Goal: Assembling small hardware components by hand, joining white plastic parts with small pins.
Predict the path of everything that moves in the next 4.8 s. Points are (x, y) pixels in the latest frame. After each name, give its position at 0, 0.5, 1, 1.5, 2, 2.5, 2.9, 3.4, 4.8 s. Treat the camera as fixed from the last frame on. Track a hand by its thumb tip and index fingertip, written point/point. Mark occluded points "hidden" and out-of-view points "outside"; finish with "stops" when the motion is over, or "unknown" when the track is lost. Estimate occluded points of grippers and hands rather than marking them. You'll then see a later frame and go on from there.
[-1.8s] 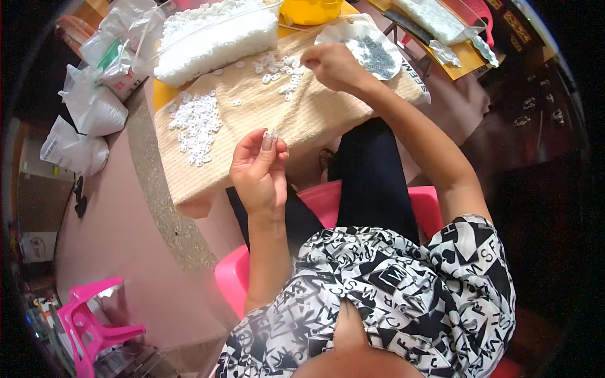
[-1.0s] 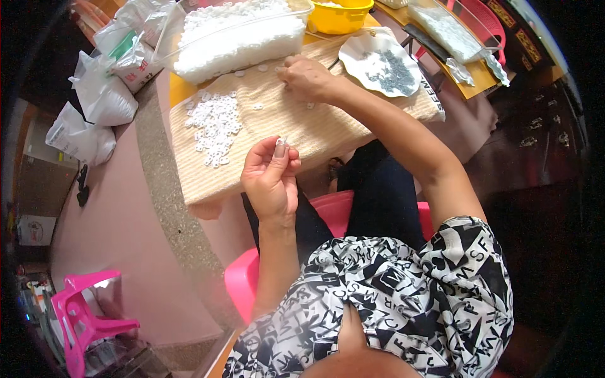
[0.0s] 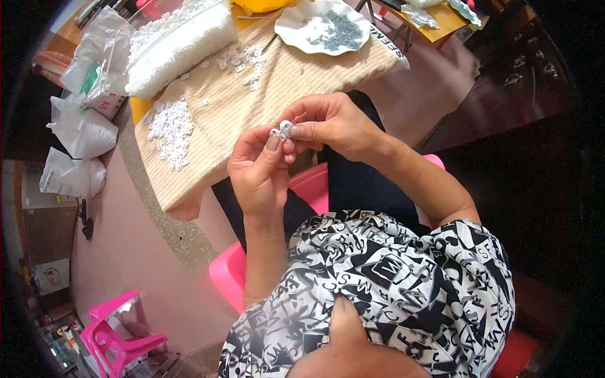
left hand: (273, 138)/(271, 127) (275, 140)/(273, 128) (279, 140)/(273, 130) (280, 140)/(275, 131) (280, 140)/(277, 130) (279, 142)/(275, 130) (281, 142)/(276, 130) stops
right hand: (293, 129)/(281, 126) (303, 119)/(291, 116) (302, 124)/(292, 117) (299, 126)/(289, 116) (300, 125)/(288, 117) (303, 122)/(290, 114) (302, 125)/(289, 116) (300, 128)/(287, 122) (297, 135)/(281, 125)

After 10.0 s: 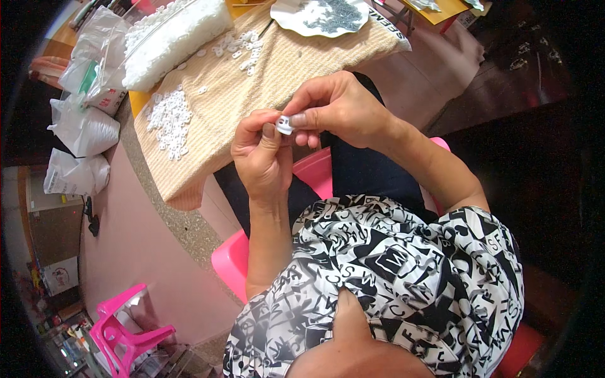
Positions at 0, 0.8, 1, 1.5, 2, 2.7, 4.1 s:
white plastic insert with metal pin: (283, 129) (280, 125) (280, 124) (281, 125) (282, 131) (282, 127) (283, 113)
white plastic oval housing: (285, 124) (282, 119) (282, 119) (283, 120) (284, 125) (284, 122) (284, 110)
left hand: (271, 128)/(273, 118) (266, 125)/(270, 112) (266, 125)/(271, 112) (264, 126)/(270, 109) (266, 129)/(271, 118) (264, 125)/(273, 113) (281, 119)/(286, 114)
right hand: (293, 121)/(285, 119) (294, 117)/(282, 113) (294, 117)/(282, 113) (293, 119)/(283, 115) (292, 125)/(283, 121) (292, 122)/(285, 119) (294, 108)/(285, 109)

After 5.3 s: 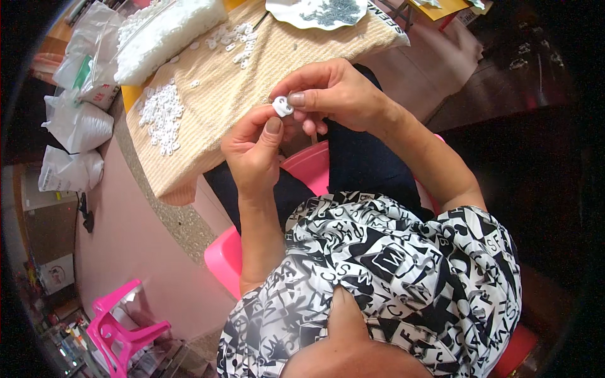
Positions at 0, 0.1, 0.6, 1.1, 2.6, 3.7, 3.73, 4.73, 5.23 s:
white plastic two-hole insert: hidden hidden hidden hidden hidden (217, 54) (218, 54) (290, 123) (300, 127)
small metal pin: hidden hidden hidden hidden hidden (305, 65) (303, 67) (304, 110) (304, 120)
left hand: (275, 118)/(281, 112) (278, 119)/(279, 110) (282, 120)/(273, 108) (246, 112)/(242, 107) (223, 74)/(229, 59) (213, 58)/(214, 46) (214, 58)/(216, 46) (284, 129)/(281, 119) (297, 132)/(294, 123)
right hand: (291, 99)/(274, 98) (289, 100)/(273, 100) (288, 104)/(282, 104) outside (313, 9)/(306, 7) (312, 62)/(302, 62) (311, 66)/(301, 67) (309, 108)/(303, 109) (309, 116)/(308, 119)

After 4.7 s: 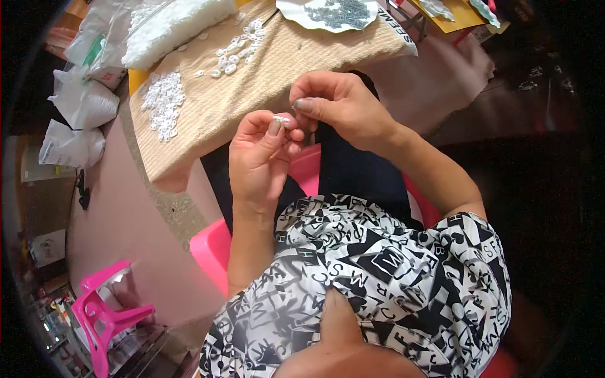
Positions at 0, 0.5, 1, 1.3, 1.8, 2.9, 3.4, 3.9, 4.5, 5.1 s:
white plastic two-hole insert: (281, 119) (290, 124) (292, 125) (290, 125) hidden (286, 124) (298, 110) (244, 124) (264, 126) (263, 130)
small metal pin: (294, 108) (294, 117) (296, 119) (296, 118) (297, 120) (289, 120) hidden hidden (270, 120) (271, 125)
left hand: (274, 124)/(272, 114) (286, 128)/(284, 119) stops
right hand: (299, 105)/(294, 106) (299, 114)/(298, 117) (300, 115)/(301, 117) (302, 115)/(300, 117) (300, 117)/(300, 121) (292, 119)/(290, 121) (308, 106)/(305, 106) (291, 109)/(290, 110) (253, 52)/(248, 48) (230, 52)/(226, 48)

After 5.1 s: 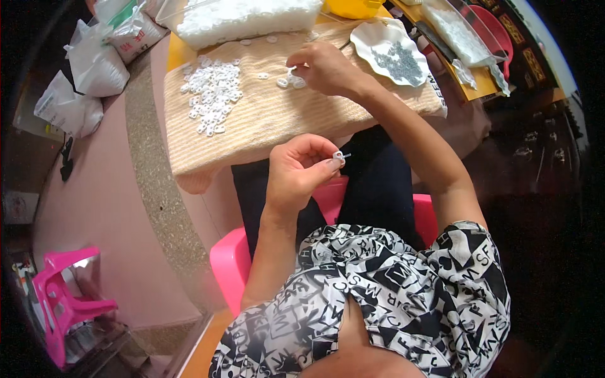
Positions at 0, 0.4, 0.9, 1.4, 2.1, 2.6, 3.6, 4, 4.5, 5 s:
white plastic two-hole insert: (338, 158) (338, 160) (325, 141) (355, 161) (357, 162) (359, 164) (363, 171) (362, 174) (359, 172) (355, 164)
small metal pin: (347, 155) (346, 157) (332, 137) (362, 157) (362, 158) hidden hidden hidden hidden hidden
white plastic oval housing: (282, 82) (309, 98) (350, 125) (371, 152) (370, 155) (366, 159) (362, 164) (361, 170) (357, 168) (355, 159)
left hand: (338, 161)/(335, 153) (336, 163)/(334, 155) (324, 147)/(320, 133) (353, 164)/(352, 148) (356, 167)/(353, 151) (357, 168)/(355, 152) (365, 175)/(361, 152) (366, 180)/(365, 160) (363, 176)/(362, 160) (357, 170)/(353, 141)
right hand: (299, 68)/(295, 62) (281, 83)/(283, 82) (356, 127)/(340, 114) (384, 159)/(364, 143) (378, 165)/(365, 146) (374, 169)/(362, 149) (371, 169)/(364, 160) (370, 173)/(366, 167) (367, 174)/(362, 168) (369, 165)/(362, 158)

